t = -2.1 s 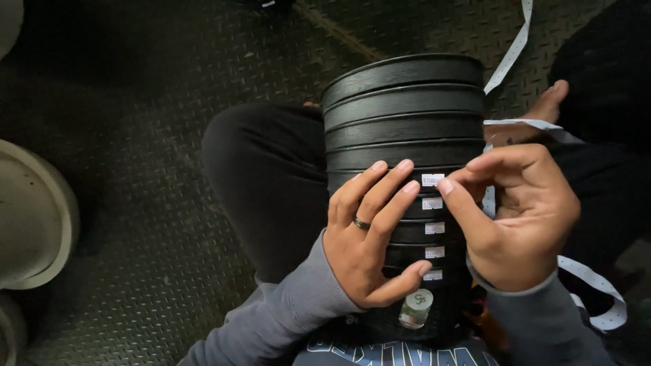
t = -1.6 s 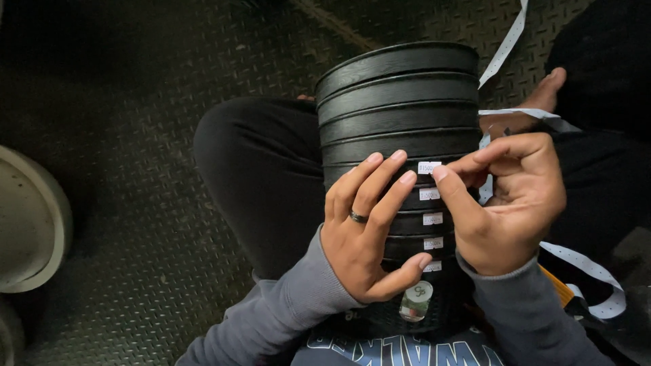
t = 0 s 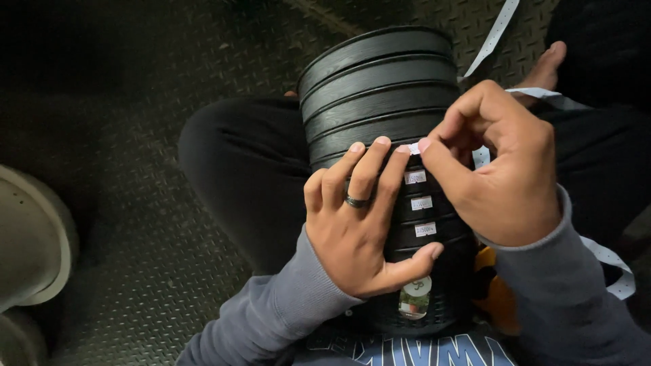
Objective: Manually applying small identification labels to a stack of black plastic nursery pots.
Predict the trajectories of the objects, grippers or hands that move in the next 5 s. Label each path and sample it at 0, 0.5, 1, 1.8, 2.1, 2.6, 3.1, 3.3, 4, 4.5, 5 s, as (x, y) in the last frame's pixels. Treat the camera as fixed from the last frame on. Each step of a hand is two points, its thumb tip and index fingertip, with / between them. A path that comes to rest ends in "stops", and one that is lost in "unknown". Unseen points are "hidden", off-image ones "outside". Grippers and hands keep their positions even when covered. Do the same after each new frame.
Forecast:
right hand: (427, 134)/(448, 138) (445, 148)/(445, 148) (436, 166)/(431, 146) (429, 172)/(423, 145) (421, 176)/(416, 145) (430, 172)/(430, 144) (430, 171)/(431, 145) (430, 158)/(428, 143) (425, 139)/(433, 145) (435, 133)/(444, 145) (433, 141)/(440, 152)

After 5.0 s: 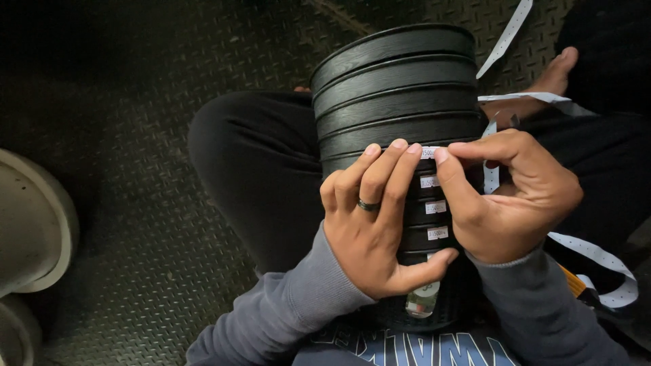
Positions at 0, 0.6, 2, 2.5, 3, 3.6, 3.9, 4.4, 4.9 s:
stack of black plastic pots: (401, 173) (402, 168) (404, 166) (404, 176) (393, 178) (394, 176) (408, 174) (425, 168) (433, 164)
small white label: (430, 153) (430, 150) (430, 149) (430, 152) (425, 162) (429, 167) stops
left hand: (457, 250)/(416, 156) (458, 245)/(422, 153) (464, 251)/(421, 153) (463, 264)/(418, 155) (449, 277)/(413, 162) (449, 281)/(407, 164) (448, 283)/(399, 167) (437, 263)/(407, 173) (476, 225)/(446, 124)
right hand: (448, 140)/(455, 151) (442, 138)/(448, 153) (449, 172)/(439, 147) (462, 186)/(451, 143) (464, 207)/(452, 152) (478, 230)/(471, 154) (442, 248)/(451, 129) (449, 343)/(433, 235) outside/(422, 300)

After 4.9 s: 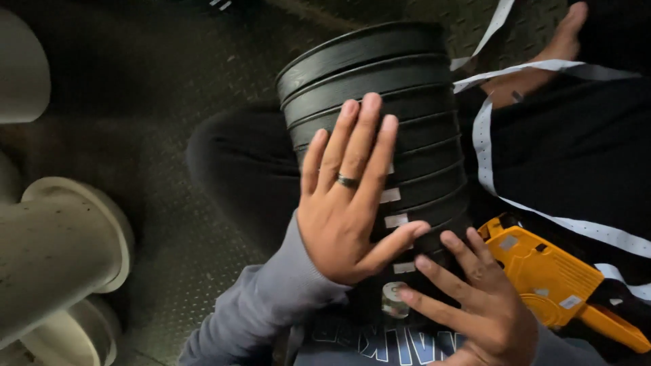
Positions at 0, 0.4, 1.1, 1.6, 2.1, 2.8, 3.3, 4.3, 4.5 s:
stack of black plastic pots: (378, 168) (375, 168) (380, 172) (381, 173) (380, 172) (368, 196) (364, 200) (374, 195) (369, 196)
left hand: (425, 225)/(388, 126) (406, 246)/(405, 169) (428, 326)/(375, 254) (420, 335)/(365, 250) (326, 127)/(311, 88) (343, 113)/(336, 52) (341, 115)/(332, 55) (344, 108)/(336, 49) (341, 108)/(332, 49)
right hand: outside/(403, 298) (426, 344)/(434, 297) (409, 235)/(424, 170) (410, 233)/(424, 167) (414, 238)/(430, 169) (502, 260)/(521, 209) (604, 295)/(619, 274) (581, 295)/(591, 247) (478, 269)/(491, 232)

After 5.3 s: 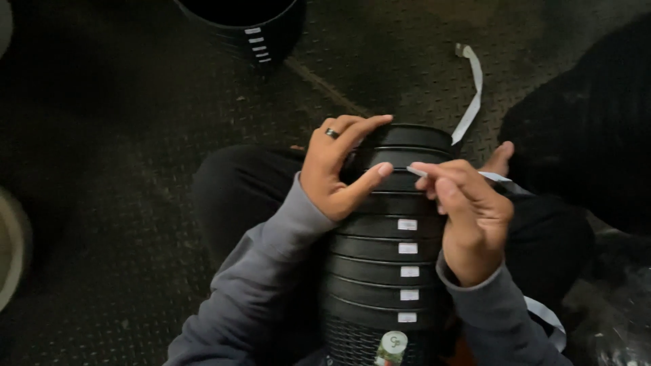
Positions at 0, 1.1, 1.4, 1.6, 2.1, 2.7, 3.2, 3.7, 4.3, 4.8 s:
stack of black plastic pots: (387, 242) (390, 234) (391, 233) (391, 232) (393, 231) (395, 231) (388, 239) (412, 222) (400, 217) (404, 214)
small white label: (416, 171) (430, 169) (436, 171) (436, 178) (438, 179) (437, 180) (428, 184) (439, 223) (418, 226) (420, 218)
left hand: (389, 165)/(387, 120) (426, 162)/(419, 164) (428, 167)/(420, 173) (429, 169)/(421, 176) (427, 167)/(422, 175) (411, 154)/(419, 146) (404, 153)/(388, 105) (409, 175)/(392, 98) (403, 200)/(401, 128) (407, 219)/(415, 135)
right hand: (445, 178)/(417, 166) (470, 190)/(430, 169) (448, 184)/(467, 147) (446, 182)/(473, 155) (447, 184)/(473, 169) (449, 183)/(480, 172) (438, 188)/(464, 169) (455, 227)/(490, 210) (428, 227)/(468, 222) (429, 221)/(469, 223)

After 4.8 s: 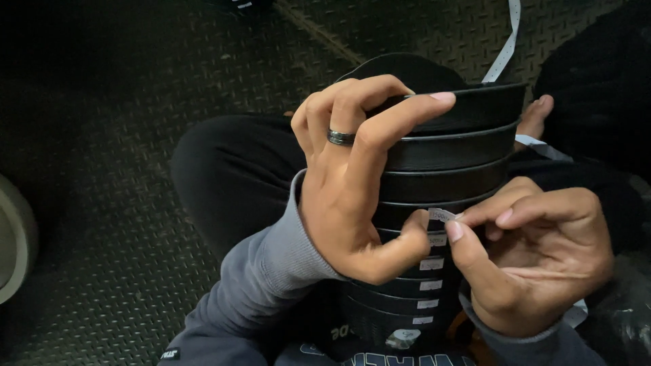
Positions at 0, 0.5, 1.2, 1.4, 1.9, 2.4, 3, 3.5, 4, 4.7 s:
stack of black plastic pots: (419, 211) (423, 209) (424, 207) (424, 208) (423, 208) (422, 209) (463, 235) (456, 234) (450, 228) (448, 228)
small white label: (440, 215) (443, 214) (446, 214) (446, 213) (447, 214) (446, 212) (478, 243) (464, 225) (457, 218) (458, 217)
left hand: (423, 218)/(439, 105) (442, 210)/(442, 107) (449, 204)/(444, 107) (450, 204)/(443, 107) (448, 205)/(442, 105) (444, 207)/(439, 106) (467, 244)/(472, 116) (456, 224)/(461, 107) (453, 213)/(456, 104) (449, 213)/(457, 104)
right hand: (451, 211)/(505, 218) (450, 208)/(506, 216) (447, 206)/(504, 221) (446, 206)/(503, 223) (451, 207)/(516, 227) (470, 215)/(530, 228) (541, 231)/(566, 114) (472, 215)/(532, 113) (449, 211)/(529, 110) (464, 212)/(530, 111)

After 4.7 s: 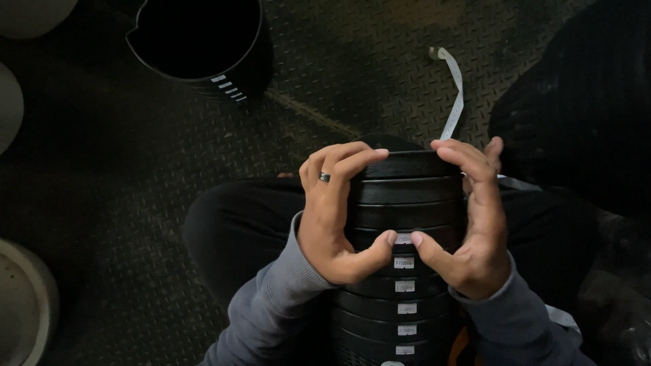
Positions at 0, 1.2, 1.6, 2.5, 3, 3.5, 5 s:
right hand: (413, 236)/(441, 155) (415, 233)/(448, 157) (417, 234)/(450, 156) (417, 233)/(445, 155) (411, 234)/(445, 155) (401, 227)/(442, 155) (388, 251)/(436, 156)

